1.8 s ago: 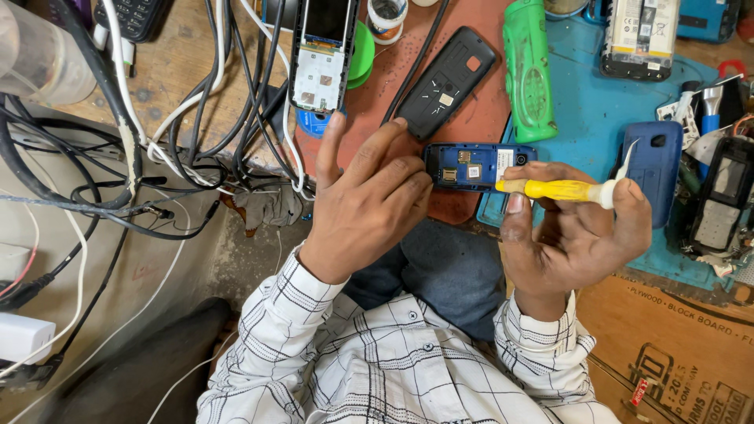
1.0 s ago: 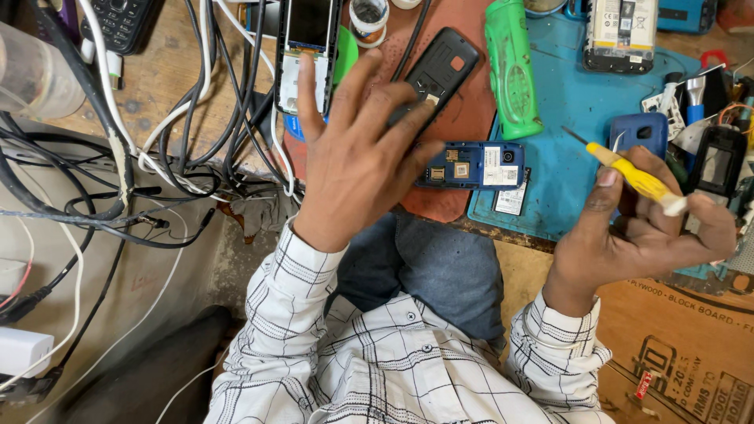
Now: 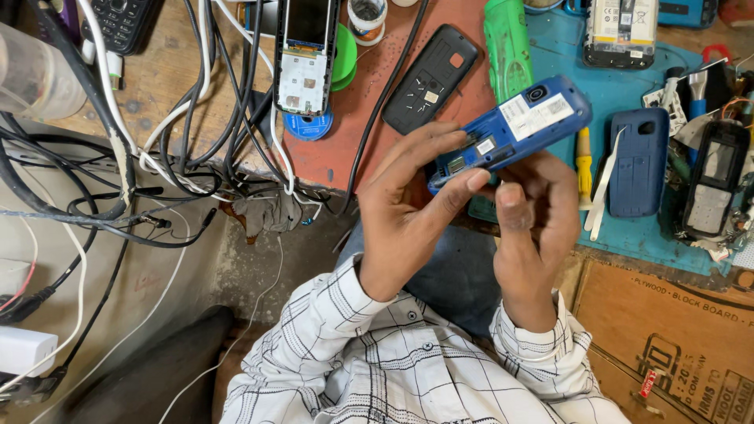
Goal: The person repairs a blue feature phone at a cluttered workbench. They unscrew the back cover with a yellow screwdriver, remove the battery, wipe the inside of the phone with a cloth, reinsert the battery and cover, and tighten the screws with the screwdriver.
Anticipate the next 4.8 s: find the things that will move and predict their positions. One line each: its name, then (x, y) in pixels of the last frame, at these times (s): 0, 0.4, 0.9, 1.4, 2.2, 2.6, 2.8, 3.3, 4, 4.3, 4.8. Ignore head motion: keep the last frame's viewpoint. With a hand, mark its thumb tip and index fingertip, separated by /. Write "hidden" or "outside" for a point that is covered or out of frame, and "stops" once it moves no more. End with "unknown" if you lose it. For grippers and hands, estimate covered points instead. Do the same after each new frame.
blue feature phone body: (509, 134) (467, 98) (475, 104) (482, 121) (460, 134) (453, 133) (453, 136) (451, 142) (468, 150) (478, 159) (479, 162)
blue phone front cover: hidden (468, 98) (475, 104) hidden hidden (446, 133) (446, 136) (445, 142) (465, 150) (476, 159) (477, 162)
left hand: (480, 182)/(461, 140) (443, 140)/(461, 101) (439, 142)/(462, 109) (482, 181)/(440, 103) (447, 152)/(441, 116) (469, 154)/(428, 71) (474, 158)/(431, 67) (475, 167)/(432, 71) (458, 212)/(451, 77) (476, 230)/(456, 84) (469, 240)/(472, 88)
right hand: (512, 195)/(524, 161) (475, 159)/(502, 117) (452, 205)/(489, 120) (502, 169)/(520, 136) (476, 192)/(482, 163) (453, 216)/(469, 179) (453, 216)/(468, 186) (459, 223)/(472, 194) (470, 218)/(492, 169) (484, 226)/(494, 184) (504, 177)/(547, 135)

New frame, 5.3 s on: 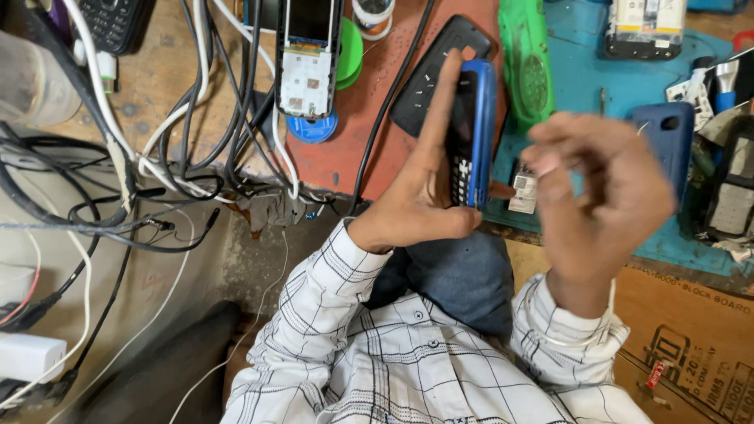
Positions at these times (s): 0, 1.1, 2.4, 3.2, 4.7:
blue feature phone body: (472, 139) (415, 147) (448, 178) (491, 172) (452, 142)
blue phone front cover: (467, 139) (408, 147) (448, 178) (491, 176) (510, 141)
left hand: (465, 217)/(444, 65) (417, 231)/(390, 97) (397, 192)/(422, 134) (424, 210)/(446, 195) (428, 115)/(463, 75)
right hand: (561, 158)/(572, 134) (508, 108)/(558, 67) (448, 215)/(482, 137) (414, 220)/(547, 114) (482, 169)/(510, 99)

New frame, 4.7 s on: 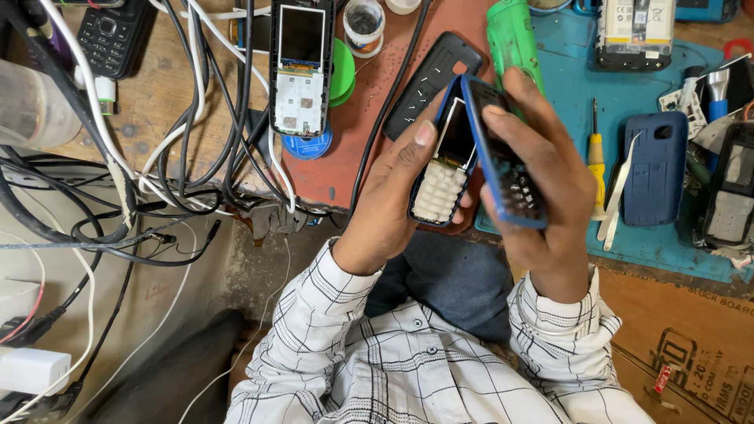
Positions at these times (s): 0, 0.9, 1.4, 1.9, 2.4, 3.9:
blue feature phone body: (449, 153) (453, 142) (447, 141) (454, 151) (474, 221) (440, 198)
blue phone front cover: (504, 153) (589, 105) stops
white rubber keypad: (438, 192) (444, 185) (445, 188) (608, 103) hidden (632, 96)
left hand: (424, 127)/(459, 86) (412, 127)/(443, 82) (408, 132)/(432, 86) (415, 136)/(440, 85) (448, 193)/(499, 165) (374, 177)/(449, 145)
right hand: (478, 180)/(504, 112) (583, 145)/(629, 118) (435, 205)/(467, 173) (614, 122)/(695, 101) (494, 128)/(540, 43) (704, 191)/(723, 202)

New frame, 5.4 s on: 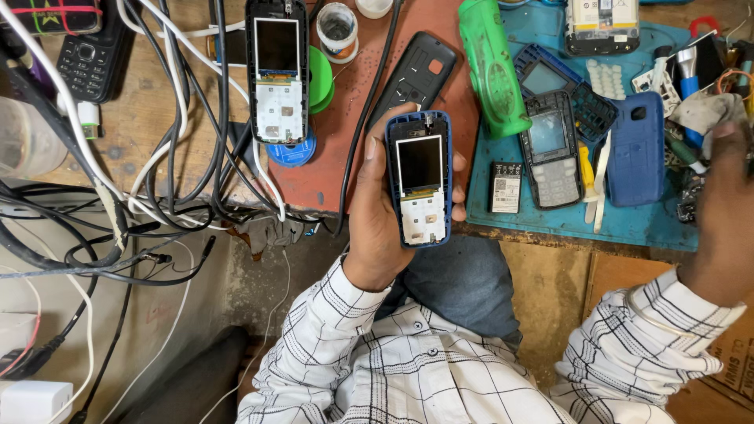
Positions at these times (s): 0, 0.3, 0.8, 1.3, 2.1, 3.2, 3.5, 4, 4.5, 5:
small whitish cloth: (707, 113) (714, 123) (749, 123) (445, 194) (426, 184) (410, 185) (412, 194) (420, 181) (442, 147) (412, 152)
left hand: (367, 143)/(413, 109) (364, 140)/(411, 112) (367, 138)/(414, 112) (360, 133)/(429, 108) (358, 141)/(423, 112) (371, 133)/(440, 115) (369, 132)/(436, 115) (360, 132)/(428, 110) (367, 128)/(432, 116) (370, 127)/(434, 115)
right hand: (722, 150)/(723, 136) (724, 175)/(749, 144) (740, 155)/(749, 150) (450, 210)/(451, 187) (419, 205)/(425, 176) (424, 191)/(404, 167) (427, 206)/(407, 182) (433, 199)/(421, 173) (444, 187)/(429, 157) (438, 188)/(418, 161)

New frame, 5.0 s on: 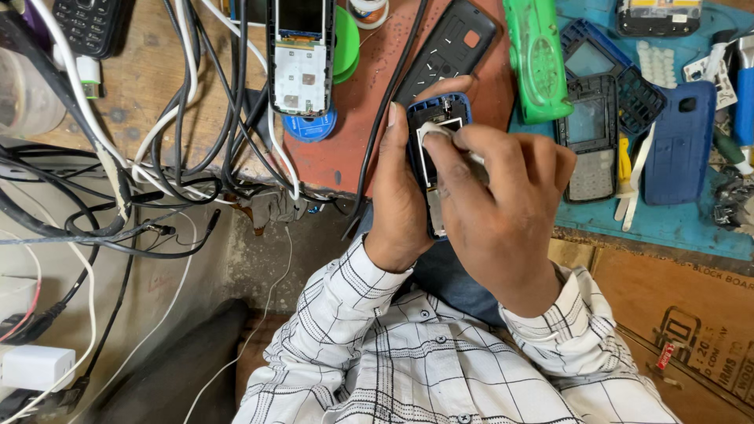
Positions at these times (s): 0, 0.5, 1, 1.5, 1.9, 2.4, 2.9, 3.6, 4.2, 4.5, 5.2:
blue feature phone body: (443, 163) (442, 160) (440, 162) (440, 165) (433, 170) (445, 200) (467, 210) (445, 184) (473, 235) (493, 216) (494, 273)
black phone front cover with keypad: (590, 137) (590, 137) (590, 137) (590, 137) (590, 137) (590, 137) (590, 137) (625, 135) (722, 165) outside outside
small whitish cloth: (434, 133) (436, 130) (462, 174) (461, 118) (513, 212) hidden hidden outside hidden hidden hidden
left hand: (390, 104)/(459, 94) (388, 104)/(457, 94) (377, 108)/(452, 85) (382, 111)/(453, 93) (373, 114)/(453, 89) (388, 142)/(474, 122) (413, 177)/(471, 137) (395, 146)/(446, 112) (410, 179)/(481, 142) (465, 197)/(500, 147) (443, 202)/(524, 187)
right hand: (457, 173)/(440, 144) (452, 163)/(439, 136) (463, 200)/(453, 176) (460, 151)/(451, 122) (528, 225)/(534, 206) unknown

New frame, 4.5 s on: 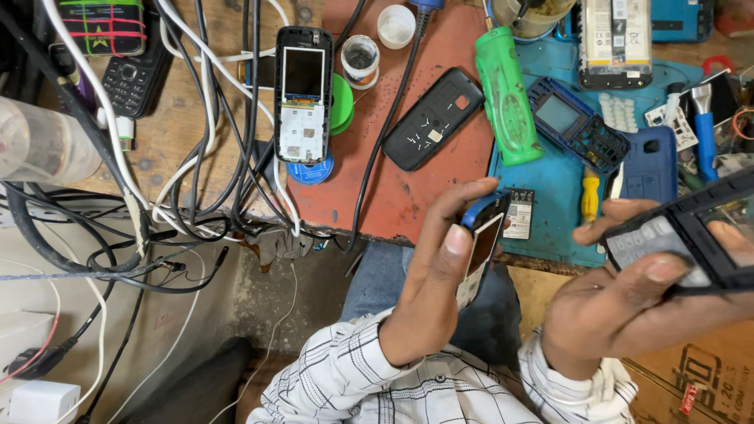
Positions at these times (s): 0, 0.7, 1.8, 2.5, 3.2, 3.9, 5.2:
blue feature phone body: (481, 250) (486, 305) (455, 207) (462, 213) (440, 252) (441, 250) (450, 230)
black phone front cover with keypad: (695, 241) (713, 191) (559, 202) (479, 215) (449, 267) hidden hidden
left hand: (452, 232)/(486, 186) (433, 237)/(510, 222) (428, 198)/(428, 143) (436, 208)/(436, 143) (394, 219)/(407, 227) (412, 214)/(418, 236) (446, 244)/(443, 212)
right hand: (664, 263)/(708, 232) outside/(724, 159) (604, 236)/(554, 184) (462, 257)/(477, 207) (452, 275)/(463, 240) (441, 266)/(448, 231) (459, 239)/(459, 211)

